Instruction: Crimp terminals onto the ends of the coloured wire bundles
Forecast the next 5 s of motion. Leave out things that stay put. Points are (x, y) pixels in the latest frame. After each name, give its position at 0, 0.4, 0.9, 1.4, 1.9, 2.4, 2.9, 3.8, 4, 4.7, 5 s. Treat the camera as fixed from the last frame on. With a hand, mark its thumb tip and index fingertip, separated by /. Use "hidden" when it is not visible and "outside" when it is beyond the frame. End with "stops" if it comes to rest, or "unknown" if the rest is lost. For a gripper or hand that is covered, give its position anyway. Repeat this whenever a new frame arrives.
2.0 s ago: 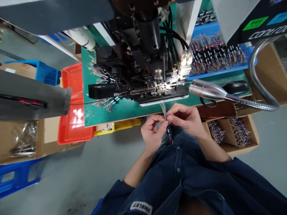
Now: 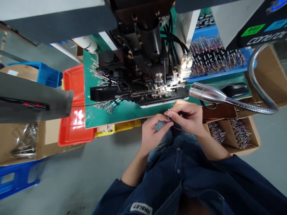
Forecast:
coloured wire bundle with black sleeve: (170, 121) (165, 118) (163, 110) (162, 106) stops
left hand: (172, 123)/(168, 124) (167, 116)/(163, 118) (162, 107)/(159, 110) (161, 105)/(157, 106) (162, 106)/(158, 107) (161, 106)/(158, 108) stops
right hand: (168, 114)/(167, 116) (165, 110)/(162, 111) (162, 98)/(160, 105) (161, 93)/(159, 102) (160, 95)/(158, 102) (160, 94)/(157, 103) (160, 92)/(156, 101) (159, 93)/(157, 103) stops

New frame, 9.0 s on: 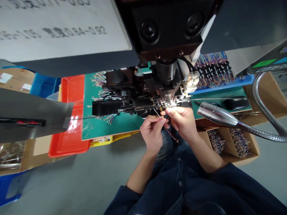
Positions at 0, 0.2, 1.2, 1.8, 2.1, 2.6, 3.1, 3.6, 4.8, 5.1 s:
right hand: (165, 107)/(161, 116) (165, 107)/(161, 116) (166, 114)/(172, 131) (167, 115)/(162, 119) (166, 110)/(161, 118) (165, 107)/(160, 116) (162, 112)/(160, 116) (165, 108)/(161, 115) (163, 112)/(160, 116) (164, 107)/(160, 115)

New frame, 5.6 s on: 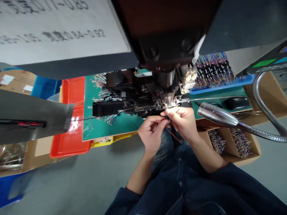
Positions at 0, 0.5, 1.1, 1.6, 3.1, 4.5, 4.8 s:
coloured wire bundle with black sleeve: (169, 121) (172, 136) (181, 152) (181, 153) (183, 154) (177, 158) (177, 158)
left hand: (167, 119)/(163, 120) (170, 131)/(167, 131) (178, 147)/(173, 145) (178, 149)/(174, 147) (176, 152)/(174, 149) (172, 151)/(172, 151) (174, 152)/(172, 153)
right hand: (164, 110)/(160, 115) (169, 121)/(162, 119) (176, 131)/(166, 128) (177, 131)/(166, 131) (178, 136)/(170, 133) (172, 145)/(169, 142) (173, 145)/(166, 142)

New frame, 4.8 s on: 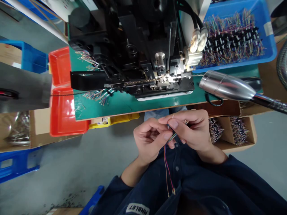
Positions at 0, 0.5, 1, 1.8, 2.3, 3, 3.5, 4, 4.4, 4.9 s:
coloured wire bundle with black sleeve: (170, 139) (170, 140) (171, 139) (173, 132) (187, 122) hidden hidden hidden hidden hidden
coloured wire bundle with black sleeve: hidden hidden hidden hidden hidden hidden hidden hidden (130, 115) (148, 122)
left hand: (168, 133)/(166, 134) (166, 132)/(167, 131) (167, 131)/(168, 130) (169, 133)/(173, 125) (186, 121)/(181, 106) (142, 115)/(143, 111) (117, 98)/(108, 90) (107, 101)/(106, 98) (130, 123)/(127, 126) (155, 138)/(150, 138)
right hand: (166, 125)/(158, 121) (163, 128)/(159, 127) (164, 129)/(160, 129) (178, 115)/(167, 110) (188, 127)/(183, 133) unknown

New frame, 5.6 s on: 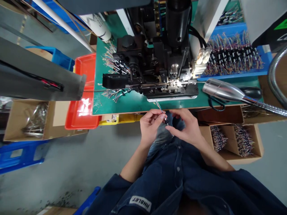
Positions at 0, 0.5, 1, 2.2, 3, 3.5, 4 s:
coloured wire bundle with black sleeve: (165, 118) (167, 120) (164, 117) (173, 123) (171, 120) (174, 120) (170, 111)
left hand: (165, 114)/(162, 115) (166, 114)/(163, 114) (158, 108)/(157, 111) (179, 120)/(173, 118) (174, 115)/(170, 116) (177, 118)/(173, 120) (173, 107)/(168, 110)
right hand: (164, 127)/(167, 114) (167, 115)/(171, 114) (172, 120)/(173, 119) (169, 116)/(173, 116) (182, 103)/(179, 103) (175, 105)/(174, 110) (171, 102)/(168, 102)

